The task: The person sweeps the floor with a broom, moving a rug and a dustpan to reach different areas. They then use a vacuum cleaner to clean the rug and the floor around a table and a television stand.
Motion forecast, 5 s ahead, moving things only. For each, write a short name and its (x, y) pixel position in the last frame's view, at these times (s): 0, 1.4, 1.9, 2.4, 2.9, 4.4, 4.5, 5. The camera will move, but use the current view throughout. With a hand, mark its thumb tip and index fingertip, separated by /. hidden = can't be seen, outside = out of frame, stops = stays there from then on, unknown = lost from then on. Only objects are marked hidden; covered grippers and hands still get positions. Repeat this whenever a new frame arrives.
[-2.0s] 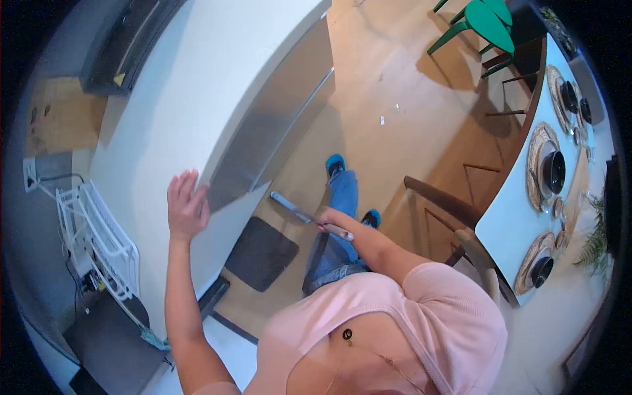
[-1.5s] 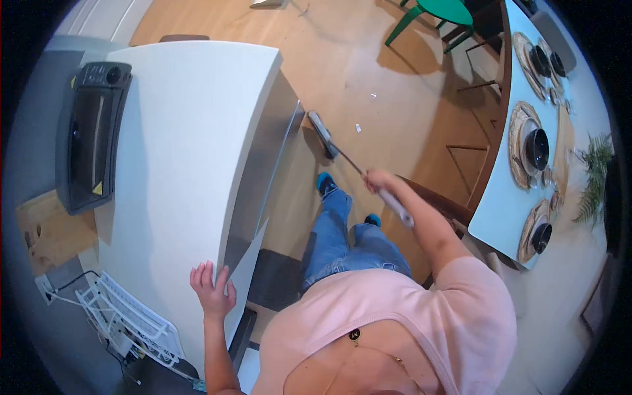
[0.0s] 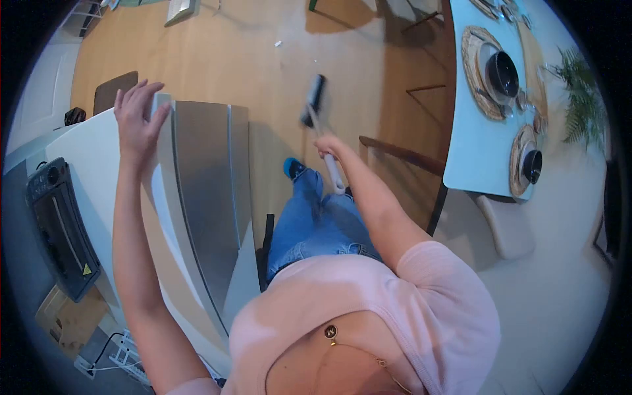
grey long-handled broom: (316, 120) (335, 140) (399, 117) (360, 26) (365, 13) (377, 28) (342, 30) (328, 24)
left hand: (166, 103)/(159, 85) (163, 103)/(159, 89) (160, 100)/(157, 85) (161, 84)/(159, 70) (164, 83)/(160, 70) (160, 82)/(155, 71) (158, 83)/(154, 71) (149, 91)/(145, 76)
right hand: (315, 145)/(319, 150) (349, 179)/(350, 179) (390, 135)/(395, 140) (385, 53)/(390, 57) (362, 32)/(363, 34) (376, 49)/(377, 50) (340, 51)/(341, 53) (344, 48)/(348, 48)

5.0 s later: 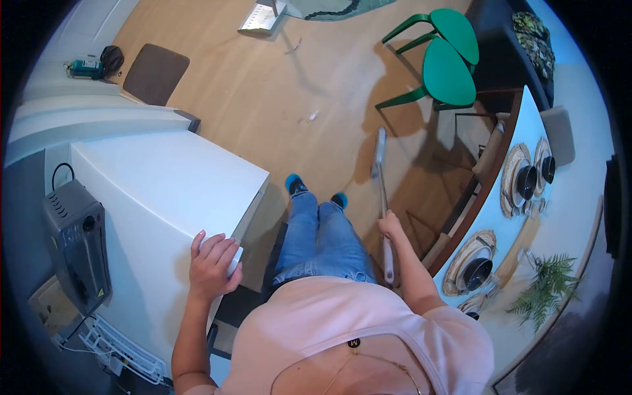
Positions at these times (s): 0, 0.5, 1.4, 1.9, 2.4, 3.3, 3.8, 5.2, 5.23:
grey long-handled broom: (381, 182) (322, 137) (398, 52) (354, 46) (411, 51) (350, 29) (341, 15) (291, 125) (291, 131)
left hand: (237, 263)/(236, 246) (232, 263)/(231, 246) (228, 209)/(220, 204) (224, 216)/(220, 212) (227, 207)/(215, 201) (226, 208)/(214, 200) (218, 217)/(210, 208) (216, 234)/(210, 230) (216, 234)/(210, 230)
right hand: (379, 217)/(382, 213) (336, 160)/(343, 163) (414, 69)/(418, 72) (376, 65)/(382, 67) (411, 55)/(413, 56) (358, 40)/(362, 44) (353, 31)/(356, 33) (322, 115)/(327, 113) (325, 121)/(330, 119)

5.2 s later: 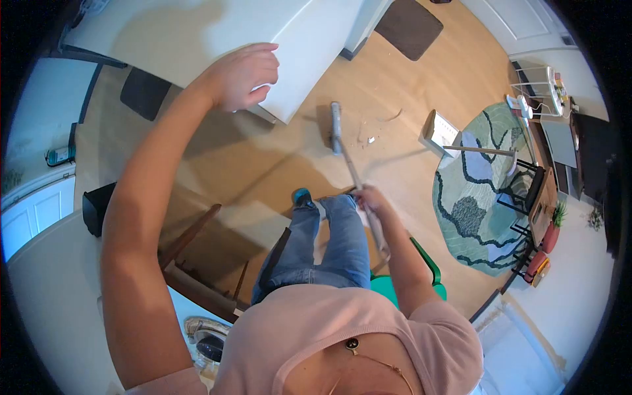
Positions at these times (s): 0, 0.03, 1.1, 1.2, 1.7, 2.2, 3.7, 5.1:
grey long-handled broom: (348, 160) (342, 159) (386, 121) (386, 115) (391, 97) (390, 94) (400, 112) (404, 174)
left hand: (262, 86)/(268, 80) (262, 86)/(268, 80) (271, 86)/(279, 76) (275, 83)/(282, 74) (277, 81)/(283, 74) (276, 83)/(282, 76) (274, 83)/(281, 76) (289, 92)/(298, 85)
right hand: (355, 190)/(357, 195) (351, 193)/(352, 198) (397, 151)/(398, 155) (396, 144)/(396, 148) (397, 119)/(400, 124) (396, 116)/(397, 122) (401, 138)/(401, 142) (403, 209)/(401, 205)

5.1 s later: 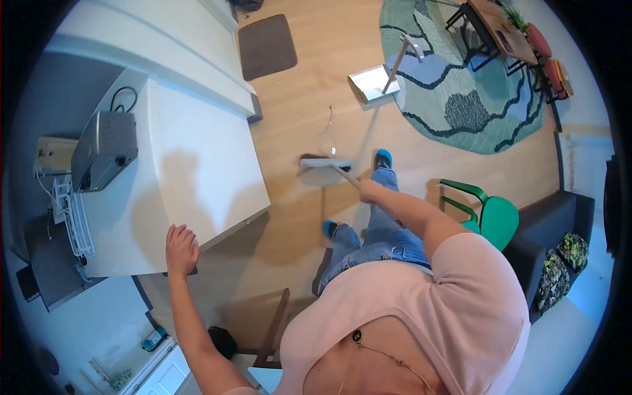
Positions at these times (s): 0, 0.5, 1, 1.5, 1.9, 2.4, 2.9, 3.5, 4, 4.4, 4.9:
grey long-handled broom: (342, 173) (425, 140) (445, 147) (442, 84) (395, 101) (381, 72) (363, 106) (348, 162) (400, 141) (357, 169) (338, 188)
grey long-handled dustpan: (375, 85) (375, 85) (372, 85) (327, 136) (309, 180) (308, 173) (308, 173) (306, 179) (299, 182) (299, 182) (295, 185)
left hand: (194, 244)/(194, 237) (376, 62)/(369, 66) (384, 52)/(384, 53) (328, 119)/(320, 119) (299, 167)/(290, 163) (286, 175)/(278, 173) (288, 169)/(281, 167) (280, 190)/(274, 187) (271, 199)/(267, 194) (264, 200)/(261, 194) (268, 202)/(266, 196)
right hand: (367, 197)/(366, 194) (460, 179)/(457, 172) (479, 194)/(477, 188) (467, 113)/(467, 113) (416, 128)/(418, 124) (389, 89)/(390, 88) (410, 138)/(400, 125) (395, 190)/(386, 177) (406, 168)/(408, 165) (386, 204)/(386, 189) (349, 213)/(352, 211)

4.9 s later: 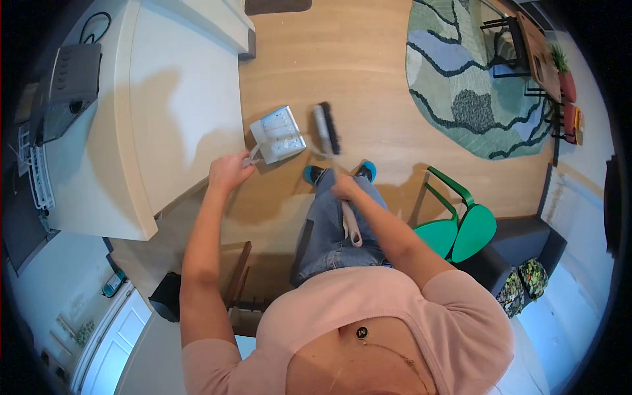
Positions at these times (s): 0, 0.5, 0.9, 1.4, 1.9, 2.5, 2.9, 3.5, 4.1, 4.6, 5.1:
grey long-handled broom: (331, 158) (398, 97) (391, 49) outside outside (290, 0) (288, 34) (308, 29) (300, 82) (319, 25) (294, 142)
grey long-handled dustpan: (276, 136) (274, 120) (279, 81) (266, 62) (253, 58) (244, 62) (242, 70) (247, 88) (251, 86) (249, 120) (245, 156)
left hand: (250, 166)/(248, 157) (234, 168)/(230, 157) (231, 141)/(225, 138) (242, 120)/(236, 120) (238, 109)/(232, 110) (235, 107)/(230, 108) (241, 123)/(235, 122) (247, 151)/(240, 151) (240, 140)/(234, 141) (244, 199)/(238, 197) (244, 209)/(239, 207)
right hand: (337, 188)/(340, 186) (426, 140)/(426, 136) (393, 70)/(394, 71) (345, 0)/outside (347, 2)/outside (325, 3)/(323, 1) (323, 33)/(322, 31) (366, 22)/(351, 20) (339, 98)/(333, 86) (352, 40)/(347, 33) (333, 153)/(329, 144)

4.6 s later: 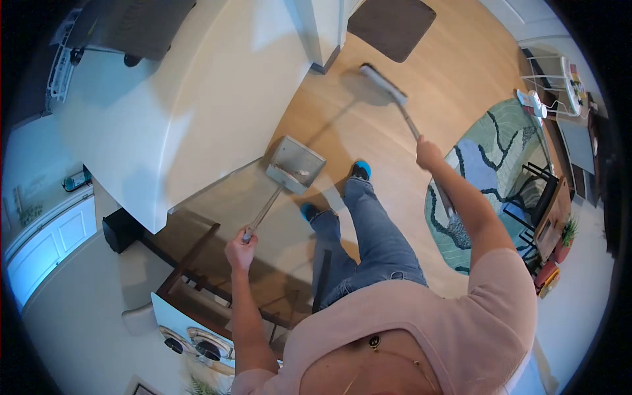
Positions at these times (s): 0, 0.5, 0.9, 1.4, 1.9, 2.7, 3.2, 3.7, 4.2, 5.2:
grey long-handled broom: (406, 117) (316, 200) (333, 140) (301, 216) (331, 217) (319, 188) (277, 254) (282, 234) (293, 259) (476, 157)
grey long-handled dustpan: (294, 166) (272, 195) (266, 201) (257, 213) (250, 230) (244, 241) (241, 251) (238, 258) (249, 268) (367, 100)
left hand: (254, 235)/(248, 228) (247, 238)/(243, 232) (238, 254)/(233, 248) (231, 257)/(227, 253) (222, 267)/(218, 259) (215, 285)/(212, 284) (217, 291)/(214, 288) (221, 301)/(218, 295) (222, 301)/(218, 296) (307, 122)/(297, 118)
right hand: (420, 152)/(421, 142) (341, 229)/(342, 219) (343, 172)/(347, 164) (333, 249)/(329, 236) (335, 247)/(338, 242) (325, 218)/(328, 215) (307, 278)/(303, 266) (298, 260)/(299, 254) (323, 284)/(328, 274) (469, 187)/(468, 191)

